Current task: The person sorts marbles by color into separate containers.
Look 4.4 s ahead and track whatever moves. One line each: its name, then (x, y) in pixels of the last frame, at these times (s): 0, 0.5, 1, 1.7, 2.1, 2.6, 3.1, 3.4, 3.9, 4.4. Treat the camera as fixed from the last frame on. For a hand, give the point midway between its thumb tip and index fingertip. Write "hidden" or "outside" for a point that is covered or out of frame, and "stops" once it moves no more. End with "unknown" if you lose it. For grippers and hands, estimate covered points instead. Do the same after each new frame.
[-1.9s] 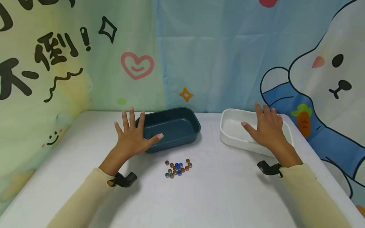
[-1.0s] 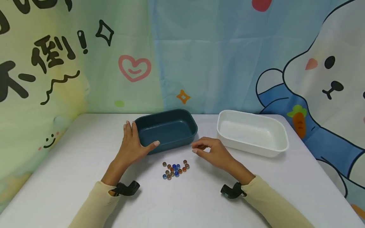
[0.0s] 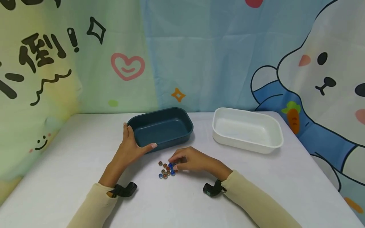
light blue glass marble: (174, 165) (174, 165) (174, 165) (174, 162) (174, 159) (176, 154) (180, 143) (182, 129) (178, 120) (179, 114)
right hand: (176, 164) (178, 164) (178, 164) (178, 162) (179, 158) (181, 152) (185, 142) (186, 129) (182, 119) (183, 113)

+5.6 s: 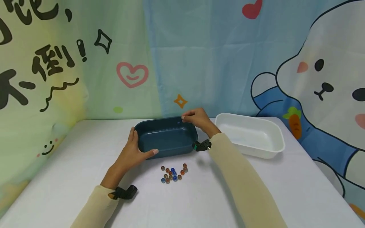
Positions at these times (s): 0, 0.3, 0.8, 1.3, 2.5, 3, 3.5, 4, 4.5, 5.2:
right hand: (186, 117) (187, 117) (187, 118) (188, 122) (178, 144) (176, 161) (176, 164) (175, 167) stops

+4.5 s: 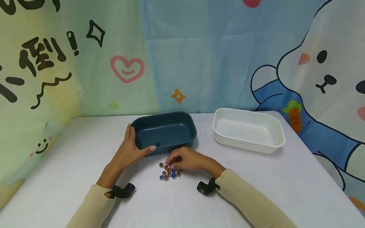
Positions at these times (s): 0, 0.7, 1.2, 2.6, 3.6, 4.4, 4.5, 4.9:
dark blue glass marble: (171, 167) (170, 167) (169, 165) (177, 141) (178, 119) (180, 111) stops
right hand: (174, 164) (175, 165) (175, 163) (182, 141) (183, 118) (184, 112) stops

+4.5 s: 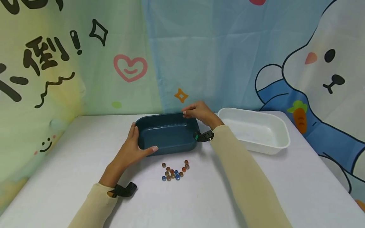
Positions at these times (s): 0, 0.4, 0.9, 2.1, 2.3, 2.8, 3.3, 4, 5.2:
dark blue glass marble: (183, 112) (185, 112) (183, 112) (160, 129) stops
right hand: (188, 111) (188, 112) (188, 110) (183, 116) (183, 117) (182, 119) (179, 127) (172, 147) (178, 167)

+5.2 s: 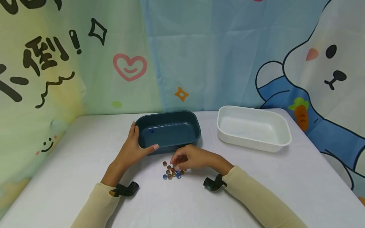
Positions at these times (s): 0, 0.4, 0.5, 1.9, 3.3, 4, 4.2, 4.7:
blue glass marble: (177, 171) (176, 170) (176, 170) (175, 167) (173, 158) (176, 143) (176, 136) (178, 124)
right hand: (179, 165) (178, 166) (178, 166) (179, 165) (178, 157) (181, 143) (182, 136) (183, 124)

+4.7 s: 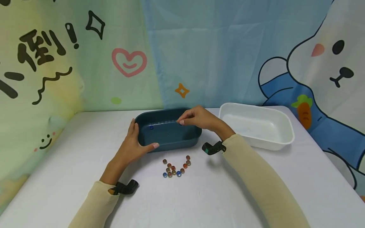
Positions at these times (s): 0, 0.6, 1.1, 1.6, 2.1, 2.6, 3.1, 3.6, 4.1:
blue glass marble: (179, 122) (179, 112) (181, 109) (185, 108) (183, 121) (182, 134) stops
right hand: (184, 122) (184, 112) (186, 109) (187, 107) (187, 107) (190, 106) (189, 108) (188, 111) (182, 117)

